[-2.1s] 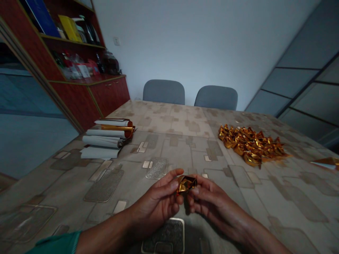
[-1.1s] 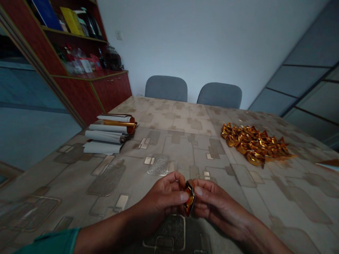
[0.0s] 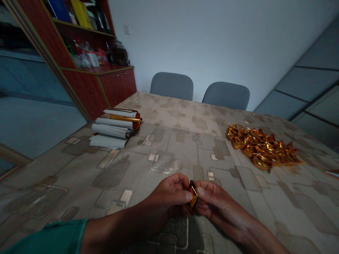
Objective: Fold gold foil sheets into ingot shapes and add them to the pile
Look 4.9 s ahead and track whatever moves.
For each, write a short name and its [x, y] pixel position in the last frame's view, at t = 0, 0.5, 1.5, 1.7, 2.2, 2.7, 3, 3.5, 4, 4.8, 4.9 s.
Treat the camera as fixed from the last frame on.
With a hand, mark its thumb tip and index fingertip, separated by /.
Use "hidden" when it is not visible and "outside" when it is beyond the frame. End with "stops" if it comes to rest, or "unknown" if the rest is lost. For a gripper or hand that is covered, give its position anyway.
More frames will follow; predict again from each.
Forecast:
gold foil ingot: [193, 197] [190, 197] [191, 195] [193, 193] [194, 196] [195, 190] [197, 187] [192, 188] [192, 188] [192, 185] [192, 184]
left hand: [195, 195]/[189, 190] [195, 193]/[187, 189] [195, 188]/[187, 189] [190, 185]/[188, 187] [191, 188]/[190, 186] [192, 187]/[193, 178] [194, 192]/[191, 177] [194, 200]/[190, 185] [195, 201]/[188, 185] [193, 197]/[192, 180] [195, 197]/[194, 179]
right hand: [197, 190]/[196, 201] [195, 192]/[195, 200] [195, 189]/[197, 200] [196, 188]/[196, 197] [196, 190]/[194, 199] [199, 182]/[197, 190] [207, 186]/[205, 185] [199, 199]/[196, 197] [200, 207]/[193, 201] [202, 200]/[193, 190] [201, 199]/[192, 188]

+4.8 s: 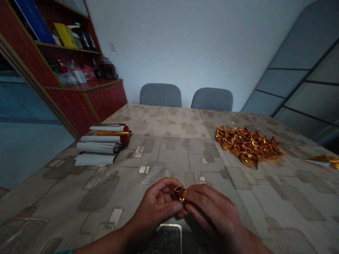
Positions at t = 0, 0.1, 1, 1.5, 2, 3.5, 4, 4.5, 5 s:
left hand: [182, 205]/[181, 188] [184, 205]/[184, 186] [186, 210]/[186, 193] [184, 205]/[185, 191] [187, 212]/[183, 193] [183, 203]/[189, 197] [187, 202]/[187, 193] [182, 196]/[180, 181] [185, 202]/[182, 190]
right hand: [190, 207]/[180, 198] [189, 207]/[179, 197] [189, 207]/[182, 201] [193, 206]/[184, 197] [192, 195]/[187, 194] [193, 193]/[188, 199] [194, 192]/[186, 195] [188, 198]/[184, 202] [195, 195]/[193, 201]

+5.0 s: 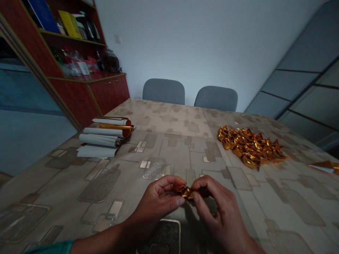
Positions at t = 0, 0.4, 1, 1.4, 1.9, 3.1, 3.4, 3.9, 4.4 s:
gold foil ingot: [185, 192] [182, 192] [185, 194] [185, 195] [185, 203] [187, 191] [181, 187] [186, 200] [185, 198]
left hand: [186, 199]/[183, 187] [187, 204]/[185, 188] [187, 203]/[187, 189] [187, 202]/[185, 182] [186, 201]/[189, 182] [187, 203]/[176, 191] [184, 198]/[174, 189] [180, 193]/[183, 198] [182, 194]/[185, 193]
right hand: [196, 192]/[194, 199] [195, 193]/[191, 199] [190, 195]/[186, 195] [189, 195]/[186, 201] [184, 196]/[186, 199] [196, 184]/[191, 175] [196, 185]/[189, 185] [195, 194]/[192, 202] [189, 190]/[191, 207]

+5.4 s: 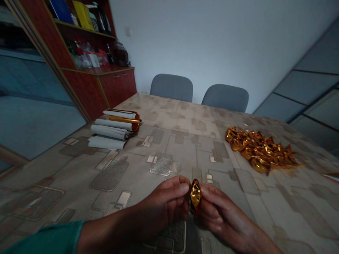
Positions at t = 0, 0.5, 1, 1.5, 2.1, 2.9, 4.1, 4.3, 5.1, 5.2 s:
gold foil ingot: [195, 195] [190, 201] [195, 199] [194, 192] [193, 196] [202, 196] [200, 194] [199, 189] [199, 182] [201, 178]
left hand: [190, 188]/[190, 191] [194, 192]/[189, 194] [190, 192]/[192, 191] [188, 187]/[189, 185] [191, 187]/[187, 188] [195, 213]/[198, 182] [189, 198]/[194, 194] [190, 196]/[192, 188] [189, 193]/[192, 176] [184, 188]/[187, 167]
right hand: [199, 189]/[204, 204] [196, 192]/[197, 206] [199, 190]/[201, 204] [199, 186]/[200, 202] [198, 187]/[203, 206] [200, 188]/[195, 196] [200, 194]/[196, 198] [197, 199]/[195, 191] [198, 186]/[196, 182] [200, 181]/[198, 178]

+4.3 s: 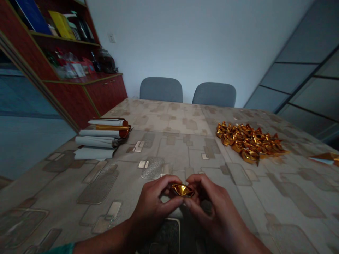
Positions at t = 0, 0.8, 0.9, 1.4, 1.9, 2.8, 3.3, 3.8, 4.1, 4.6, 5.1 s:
gold foil ingot: [182, 190] [184, 181] [187, 177] [229, 157] [233, 149] stops
gold foil sheet with white back: hidden hidden hidden hidden hidden hidden hidden hidden [117, 131] [142, 131] [186, 175]
left hand: [182, 197]/[183, 188] [181, 194]/[184, 176] [176, 189]/[179, 168] [171, 185]/[178, 174] [171, 186]/[180, 176] [167, 173]/[173, 175] [106, 120]/[111, 121] [117, 138]/[115, 143] [116, 138]/[116, 141] [129, 142]/[135, 144] [171, 194]/[173, 199]
right hand: [188, 199]/[185, 191] [189, 186]/[187, 182] [191, 180]/[189, 178] [231, 159]/[229, 159] [235, 151]/[235, 153] [175, 178]/[173, 183] [176, 179]/[174, 186] [176, 178]/[174, 187] [176, 179]/[174, 187] [187, 160]/[180, 160] [192, 164]/[187, 162]

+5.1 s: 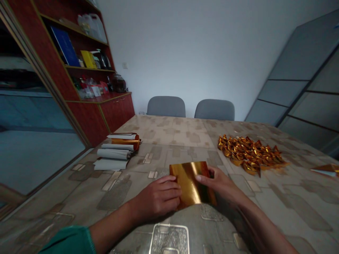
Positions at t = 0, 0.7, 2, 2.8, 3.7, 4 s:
gold foil sheet with white back: [192, 183] [194, 201] [190, 193] [189, 193] [191, 189] [191, 190]
left hand: [179, 202]/[181, 207] [180, 202]/[183, 200] [191, 248]/[198, 198] [186, 246]/[199, 202] [188, 243]/[197, 200] [175, 233]/[186, 200]
right hand: [197, 173]/[192, 172] [215, 214]/[196, 210] [202, 189]/[206, 193] [203, 185]/[204, 185] [204, 228]/[196, 201] [204, 225]/[197, 202]

